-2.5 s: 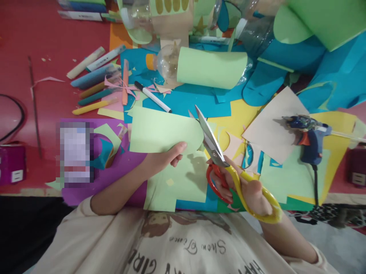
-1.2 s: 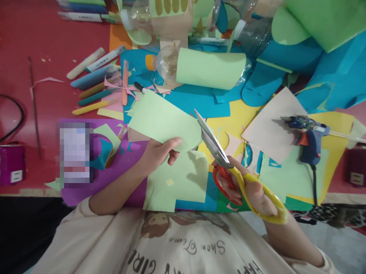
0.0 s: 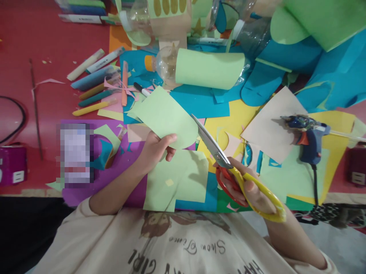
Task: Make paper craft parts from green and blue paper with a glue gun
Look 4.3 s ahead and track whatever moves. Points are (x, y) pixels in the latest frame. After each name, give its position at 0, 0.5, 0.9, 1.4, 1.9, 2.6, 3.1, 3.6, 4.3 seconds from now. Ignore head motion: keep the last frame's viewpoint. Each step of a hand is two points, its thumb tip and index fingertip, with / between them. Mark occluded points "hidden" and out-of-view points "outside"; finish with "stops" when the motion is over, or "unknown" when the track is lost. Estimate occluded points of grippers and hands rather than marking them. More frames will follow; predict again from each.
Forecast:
scissors with red and yellow handles: (228, 165) (250, 133) (244, 129) (246, 129) (246, 129) (246, 129) (246, 129) (243, 128) (278, 147)
rounded light green paper piece: (168, 119) (166, 113) (191, 124) (193, 140) (197, 145) (193, 151) (189, 152) (187, 153) (184, 156)
rounded light green paper piece: hidden hidden hidden hidden (210, 93) (197, 97) (190, 101) (189, 104) (184, 114)
left hand: (178, 136)/(175, 143) (177, 129)/(176, 135) (193, 139)/(186, 134) (195, 139)/(188, 144) (188, 134)/(182, 138) (186, 134)/(192, 133) (189, 140)/(193, 128) (185, 138)/(190, 127) (182, 142)/(185, 128)
right hand: (249, 185)/(213, 168) (247, 147)/(248, 134) (247, 135)/(245, 130) (208, 123)/(203, 125) (210, 124)/(208, 115) (205, 131)/(203, 121) (198, 143)/(195, 125) (249, 139)/(250, 125) (264, 160)/(267, 146)

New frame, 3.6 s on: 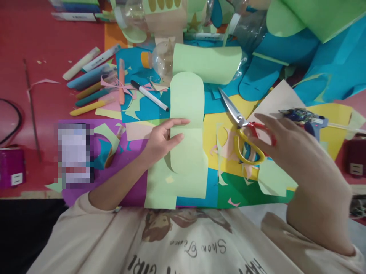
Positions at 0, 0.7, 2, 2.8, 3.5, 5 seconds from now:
scissors with red and yellow handles: (242, 123) (277, 140) (241, 149) (242, 150) (241, 150) (234, 151)
rounded light green paper piece: (186, 150) (183, 152) (188, 163) stops
rounded light green paper piece: (188, 100) (182, 111) (193, 106) (195, 106) (194, 112) (194, 117)
left hand: (184, 135)/(188, 123) (181, 138)/(184, 124) (185, 148)/(194, 132) (186, 148)/(195, 132) (187, 148)/(195, 132) (189, 151)/(196, 131)
right hand: (248, 134)/(249, 120) (263, 154)/(266, 141) (240, 167)/(236, 143) (242, 167)/(236, 146) (239, 162)/(237, 146) (232, 165)/(233, 149)

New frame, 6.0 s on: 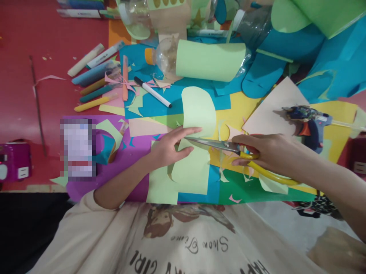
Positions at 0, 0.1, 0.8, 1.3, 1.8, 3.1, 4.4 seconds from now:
scissors with red and yellow handles: (232, 147) (232, 147) (256, 131) (254, 126) stops
rounded light green paper piece: (190, 162) (190, 162) (183, 148) (189, 162) (183, 143) (191, 150) (191, 150)
rounded light green paper piece: (199, 111) (198, 110) (182, 107) (198, 124) (210, 123) hidden hidden
left hand: (191, 148)/(201, 130) (190, 147)/(200, 129) (180, 130)/(185, 119) (188, 144)/(199, 142) (183, 128)/(187, 123) (185, 135)/(191, 132) (174, 112)/(183, 103)
right hand: (229, 157)/(231, 147) (230, 157)/(232, 147) (252, 149)/(260, 135) (233, 147)/(230, 142) (222, 130)/(218, 125) (209, 105)/(204, 110) (191, 118)/(172, 96)

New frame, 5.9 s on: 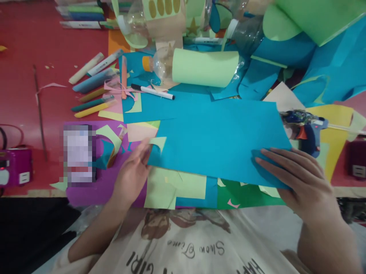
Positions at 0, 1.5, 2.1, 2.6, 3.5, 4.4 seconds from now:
scissors with red and yellow handles: (248, 132) (248, 132) (248, 132) (251, 128) (249, 121) (249, 121)
rounded light green paper piece: hidden (141, 141) (169, 143) (164, 136) (176, 143) (187, 136)
rounded light green paper piece: hidden (156, 120) (149, 123) (144, 127) stops
large blue paper sheet: (220, 141) (227, 170) (210, 170) (210, 171) (217, 172) (228, 165)
left hand: (140, 152)/(147, 140) (133, 128)/(129, 127) (170, 123)/(178, 111) (194, 162)/(203, 145) (175, 155)/(180, 139) (198, 164)/(199, 141)
right hand: (271, 177)/(261, 159) (202, 176)/(196, 156) (251, 127)/(248, 124) (247, 130)/(255, 134) (206, 168)/(199, 154) (194, 119)/(188, 117)

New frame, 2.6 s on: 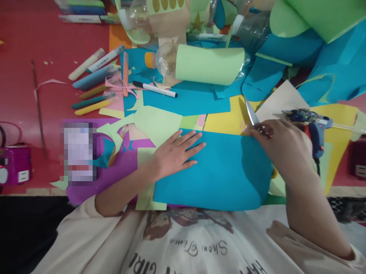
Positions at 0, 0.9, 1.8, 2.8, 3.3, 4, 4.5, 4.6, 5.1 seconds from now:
rounded light green paper piece: (166, 135) (178, 142) (189, 135) (188, 133) (192, 132) (186, 130) stops
large blue paper sheet: (213, 170) (220, 172) (231, 164) (228, 163) (229, 168) stops
white marker pen: (160, 91) (160, 91) (160, 91) (223, 109) (223, 109) (217, 104) (221, 104) (232, 104) (239, 103)
black marker cap: (137, 84) (137, 84) (137, 84) (210, 106) (209, 106) (206, 99) (201, 101) stops
left hand: (196, 161)/(205, 143) (177, 154)/(182, 138) (200, 163)/(202, 140) (201, 165)/(203, 141) (200, 169)/(206, 145) (200, 169)/(200, 138) (199, 169)/(200, 139) (200, 169)/(201, 139) (197, 165)/(200, 140)
right hand: (251, 129)/(258, 133) (208, 167)/(202, 153) (197, 117)/(191, 115) (214, 109)/(213, 107) (211, 110)/(210, 109) (204, 103)/(208, 104) (209, 103)/(219, 99) (225, 103)/(224, 99) (220, 109)/(216, 116)

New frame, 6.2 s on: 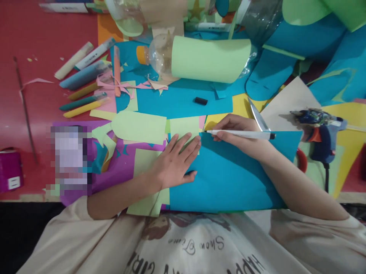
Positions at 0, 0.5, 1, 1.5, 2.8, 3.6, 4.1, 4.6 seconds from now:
white marker pen: (241, 134) (236, 139) (238, 137) (220, 130) (246, 141) (229, 149) (226, 153) (228, 158)
black marker cap: (201, 101) (201, 101) (201, 101) (201, 101) (185, 140) (190, 144) (192, 150) (195, 154)
left hand: (196, 170)/(201, 143) (197, 169)/(201, 143) (197, 169)/(201, 143) (197, 170)/(201, 143) (189, 149)/(179, 143) (189, 153)/(184, 146) (190, 160)/(188, 156) (192, 163)/(191, 161)
right hand: (213, 134)/(216, 134) (210, 138)/(211, 138) (212, 134)/(211, 133) (205, 133)/(196, 120) (243, 131)/(222, 131) (211, 145)/(210, 148) (209, 150)/(213, 157) (212, 155)/(214, 160)

